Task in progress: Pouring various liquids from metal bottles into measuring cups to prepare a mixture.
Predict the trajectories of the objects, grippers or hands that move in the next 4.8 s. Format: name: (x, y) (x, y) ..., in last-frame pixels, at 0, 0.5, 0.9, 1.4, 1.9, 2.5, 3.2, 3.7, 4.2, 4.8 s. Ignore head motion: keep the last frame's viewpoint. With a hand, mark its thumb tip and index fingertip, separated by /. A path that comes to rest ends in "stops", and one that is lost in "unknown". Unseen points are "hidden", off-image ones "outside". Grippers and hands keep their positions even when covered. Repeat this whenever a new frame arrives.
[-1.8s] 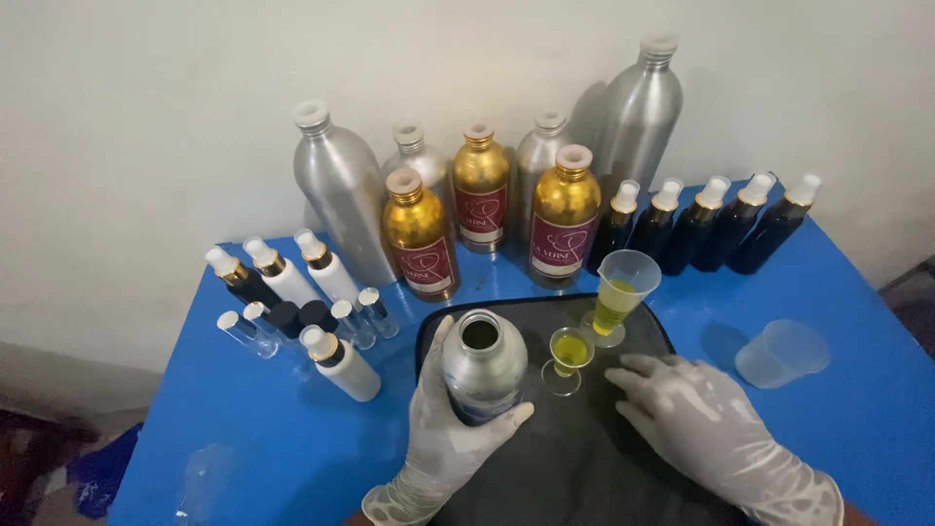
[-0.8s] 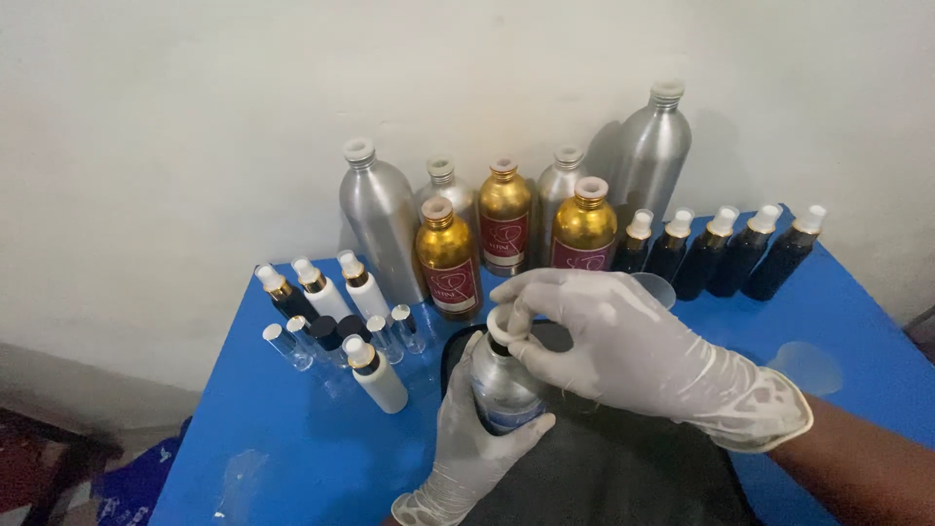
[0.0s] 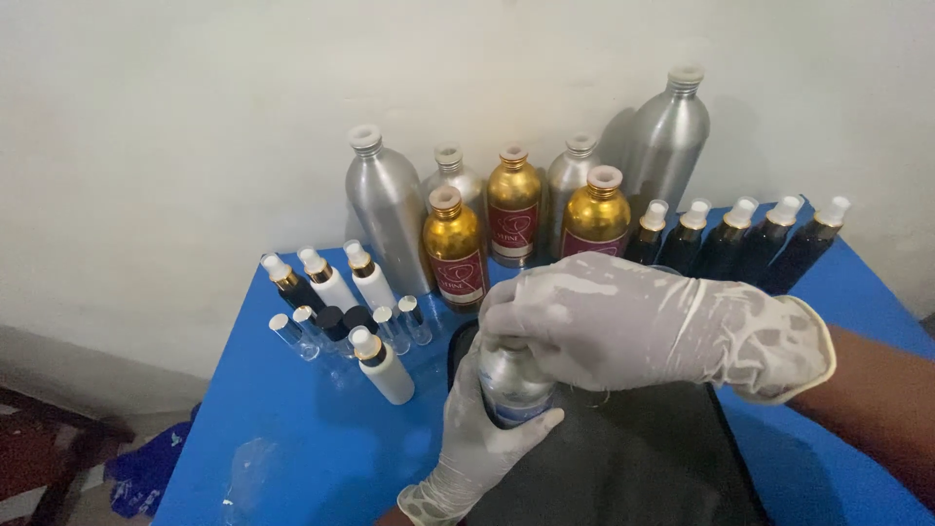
silver bottle with blue label: (516, 384) (516, 387) (512, 386) (513, 389) (514, 392) (513, 385) (526, 278) (520, 263) (520, 259) (520, 248)
white plastic bottle stopper: (510, 333) (512, 337) (511, 336) (514, 335) (514, 337) (509, 332) (523, 206) hidden hidden (520, 188)
left hand: (558, 417)/(503, 343) (557, 421)/(490, 334) (554, 418)/(485, 330) (557, 421)/(497, 338) (556, 422)/(490, 334) (555, 420)/(480, 327) (534, 391)/(477, 325) (537, 395)/(483, 327) (538, 400)/(490, 334) (535, 401)/(510, 351)
right hand: (533, 357)/(493, 346) (501, 367)/(492, 336) (508, 368)/(488, 312) (497, 355)/(525, 314) (511, 369)/(516, 318) (498, 366)/(512, 322) (506, 225)/(545, 209) (503, 213)/(541, 200) (501, 205)/(535, 187) (504, 302)/(527, 272)

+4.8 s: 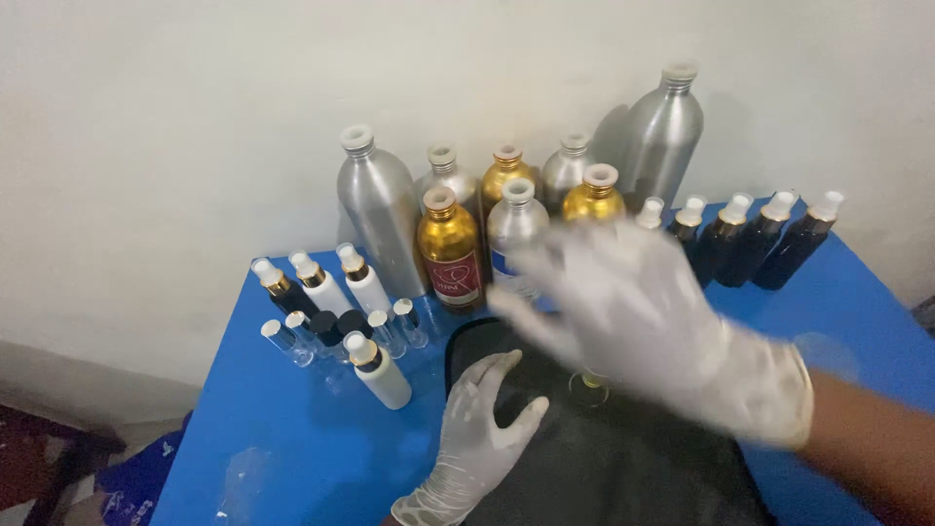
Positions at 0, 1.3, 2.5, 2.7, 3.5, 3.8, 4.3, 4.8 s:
small stemmed measuring glass: (590, 383) (580, 345) (507, 317) stops
left hand: (539, 403)/(512, 354) (584, 377)/(558, 360) (516, 346)/(493, 337) stops
right hand: (509, 305)/(530, 274) (603, 483)/(594, 456) (637, 325)/(661, 248) (642, 317)/(665, 250) (648, 316)/(669, 251) (647, 317)/(668, 252) (660, 318)/(694, 245) (798, 266)/(825, 230)

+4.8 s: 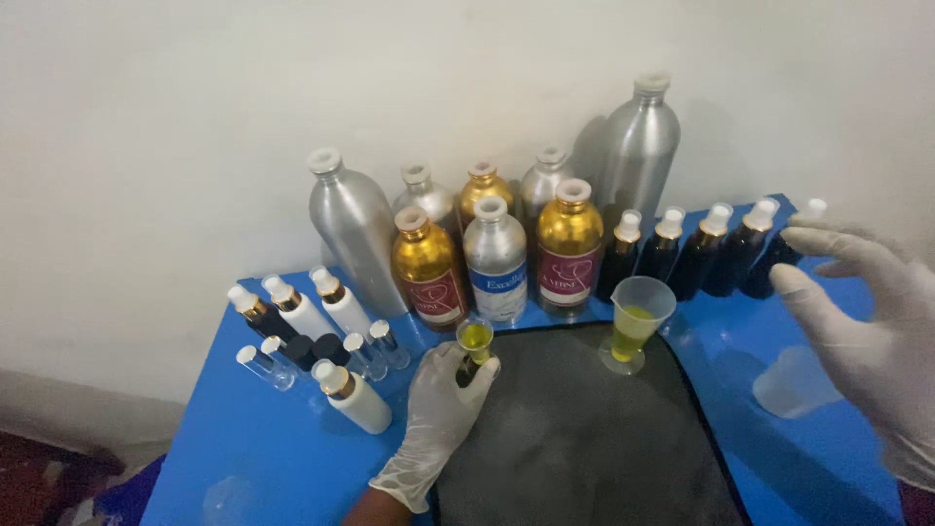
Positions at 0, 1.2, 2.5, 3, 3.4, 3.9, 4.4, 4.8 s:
tall conical plastic measuring cup: (636, 320) (636, 320) (636, 320) (635, 318) (640, 315) (634, 290) (631, 301) (622, 302)
short translucent plastic beaker: (795, 383) (799, 387) (554, 379) stops
right hand: (775, 280)/(802, 242) (780, 406)/(802, 352) (635, 438)/(671, 397) (610, 374)/(641, 332) (614, 350)/(636, 327) (606, 332)/(616, 298) (612, 344)/(625, 310) (620, 344)/(636, 298)

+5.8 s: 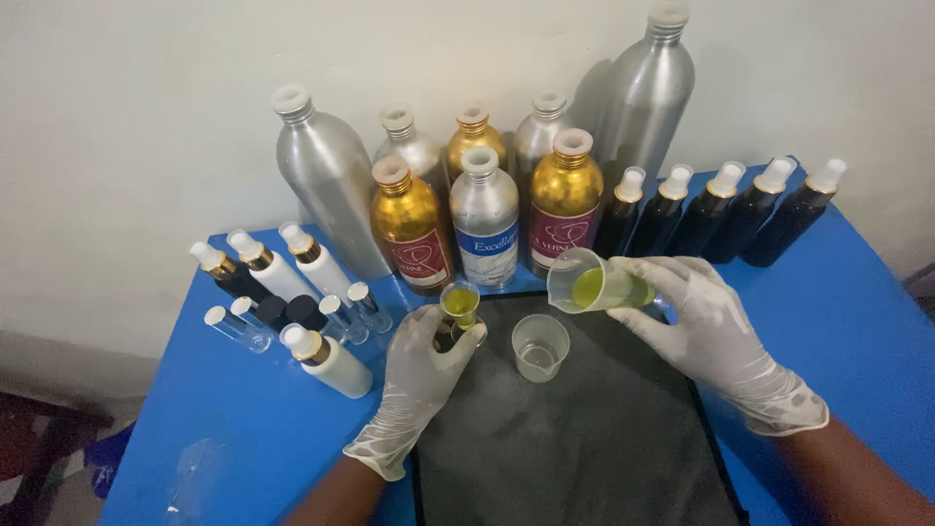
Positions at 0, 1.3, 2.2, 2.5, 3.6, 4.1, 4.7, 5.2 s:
right hand: (617, 318)/(629, 264) (630, 316)/(627, 257) stops

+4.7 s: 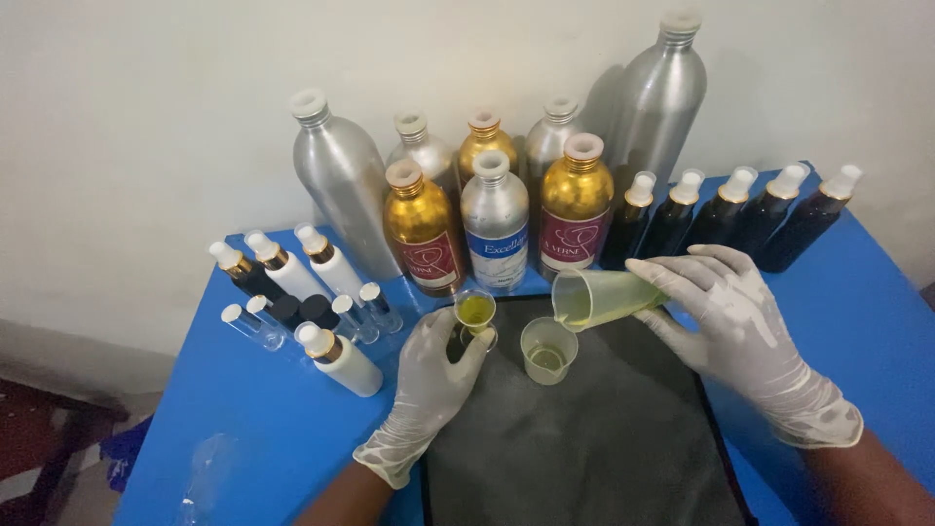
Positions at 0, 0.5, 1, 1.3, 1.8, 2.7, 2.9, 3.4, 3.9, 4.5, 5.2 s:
small stemmed measuring glass: (475, 313) (478, 319) (481, 318) (477, 317) (485, 316) (504, 324) (505, 325) (507, 324) (510, 323) stops
left hand: (490, 335)/(470, 313) (492, 343)/(475, 312) (495, 348)/(476, 310) (493, 345)/(478, 312) (490, 347)/(474, 310) (496, 357)/(486, 312) (496, 355)/(486, 311) (497, 353)/(491, 304) (498, 354)/(488, 310) (498, 354)/(494, 307) (497, 351)/(497, 307)

